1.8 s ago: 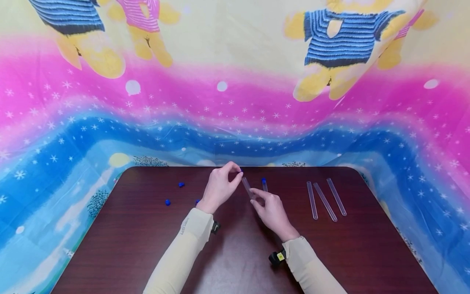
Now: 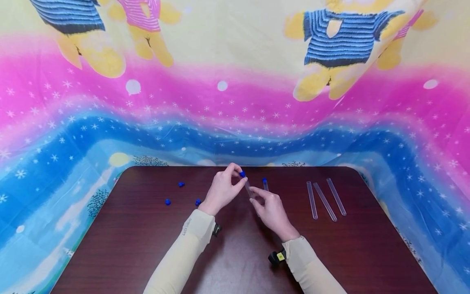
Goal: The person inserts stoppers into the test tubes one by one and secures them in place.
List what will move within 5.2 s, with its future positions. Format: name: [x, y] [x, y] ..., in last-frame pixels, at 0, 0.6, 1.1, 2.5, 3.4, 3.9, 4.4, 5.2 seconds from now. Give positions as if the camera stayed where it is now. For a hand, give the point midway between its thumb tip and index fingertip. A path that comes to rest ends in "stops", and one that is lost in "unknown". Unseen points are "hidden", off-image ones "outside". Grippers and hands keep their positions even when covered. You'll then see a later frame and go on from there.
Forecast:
clear test tube: [250, 193] [250, 192] [251, 190] [253, 188] [253, 186] stops
left hand: [246, 176] [248, 176] [250, 175] [253, 175] [249, 170] [248, 169] [251, 166] [253, 168]
right hand: [251, 195] [251, 194] [252, 192] [252, 188] [253, 185] [251, 187] [252, 185] [254, 182]

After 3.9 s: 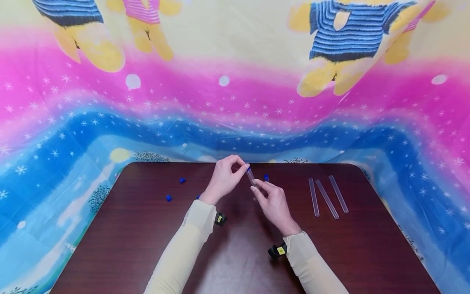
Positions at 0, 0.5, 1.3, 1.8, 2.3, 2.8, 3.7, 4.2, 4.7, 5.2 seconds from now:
clear test tube: [254, 183] [255, 182] [256, 181] [257, 181] [257, 181] [256, 182] [263, 180] [269, 181] [278, 181] [284, 182]
blue stopper: [247, 165] [249, 163] [248, 164] [249, 164] [250, 165] [248, 167] [256, 166] [263, 166] [272, 165] [278, 166]
left hand: [250, 167] [253, 163] [256, 165] [257, 166] [256, 166] [255, 170] [239, 163] [233, 162] [225, 164] [218, 170]
right hand: [253, 184] [254, 183] [256, 180] [258, 180] [257, 178] [256, 180] [263, 180] [270, 180] [278, 179] [285, 181]

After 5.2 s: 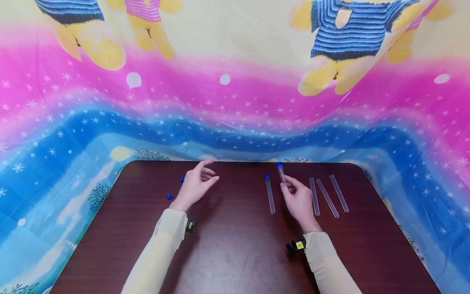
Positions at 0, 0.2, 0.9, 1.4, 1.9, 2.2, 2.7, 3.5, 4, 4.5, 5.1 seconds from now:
clear test tube: [284, 181] [285, 182] [288, 183] [291, 185] [290, 188] [290, 192] [290, 195] [288, 195] [286, 195] stops
blue stopper: [279, 165] [281, 165] [285, 166] [287, 168] [286, 170] [287, 173] [285, 174] [283, 175] [282, 176] [280, 176] [278, 176]
left hand: [218, 169] [215, 172] [210, 183] [207, 193] [205, 196] [204, 196] [205, 197] stops
right hand: [286, 180] [287, 180] [289, 181] [292, 184] [291, 187] [291, 188] [290, 190] [287, 188] [286, 188] stops

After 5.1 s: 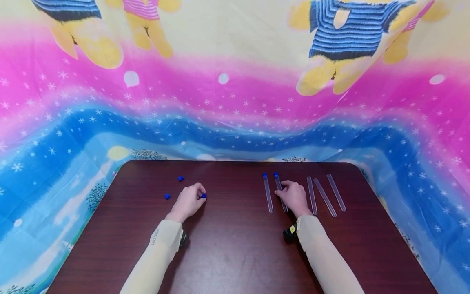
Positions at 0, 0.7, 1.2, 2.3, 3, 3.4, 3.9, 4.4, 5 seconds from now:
right hand: [281, 187] [282, 186] [291, 183] [310, 185] [311, 193] [313, 195] [313, 195] [314, 192] [312, 187]

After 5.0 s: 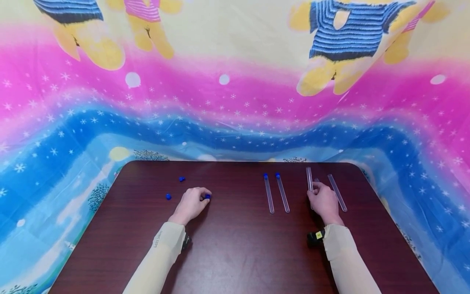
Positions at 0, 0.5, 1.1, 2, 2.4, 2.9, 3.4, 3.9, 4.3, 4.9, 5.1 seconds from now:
clear test tube: [311, 187] [311, 183] [310, 180] [308, 179] [305, 178] [299, 180] [295, 180] [291, 181] [285, 181] [281, 183] [278, 183]
blue stopper: [208, 196] [208, 196] [209, 195] [210, 193] [211, 192] [212, 189] [214, 186] [217, 183] [220, 179] [223, 175] [225, 173]
left hand: [212, 198] [212, 197] [213, 197] [214, 194] [215, 193] [216, 190] [219, 187] [222, 183] [225, 180] [229, 176] [230, 175]
right hand: [313, 187] [314, 185] [314, 184] [310, 179] [307, 179] [301, 181] [297, 182] [292, 183] [287, 184] [282, 185] [280, 186]

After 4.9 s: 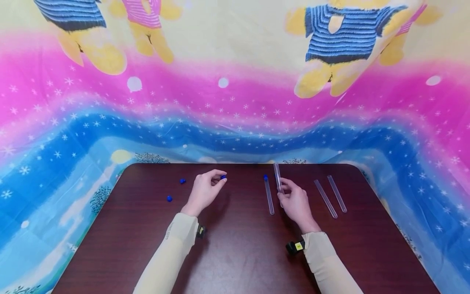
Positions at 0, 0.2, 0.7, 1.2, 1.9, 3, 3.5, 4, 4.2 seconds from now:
clear test tube: [279, 183] [277, 184] [272, 184] [266, 186] [262, 189] [254, 192] stops
blue stopper: [223, 176] [225, 175] [228, 172] [231, 169] [234, 168] [237, 167] [237, 168] stops
left hand: [229, 178] [229, 176] [234, 172] [237, 171] [240, 169] [242, 167] [242, 168] stops
right hand: [281, 186] [279, 187] [274, 188] [270, 191] [265, 193] [258, 197] stops

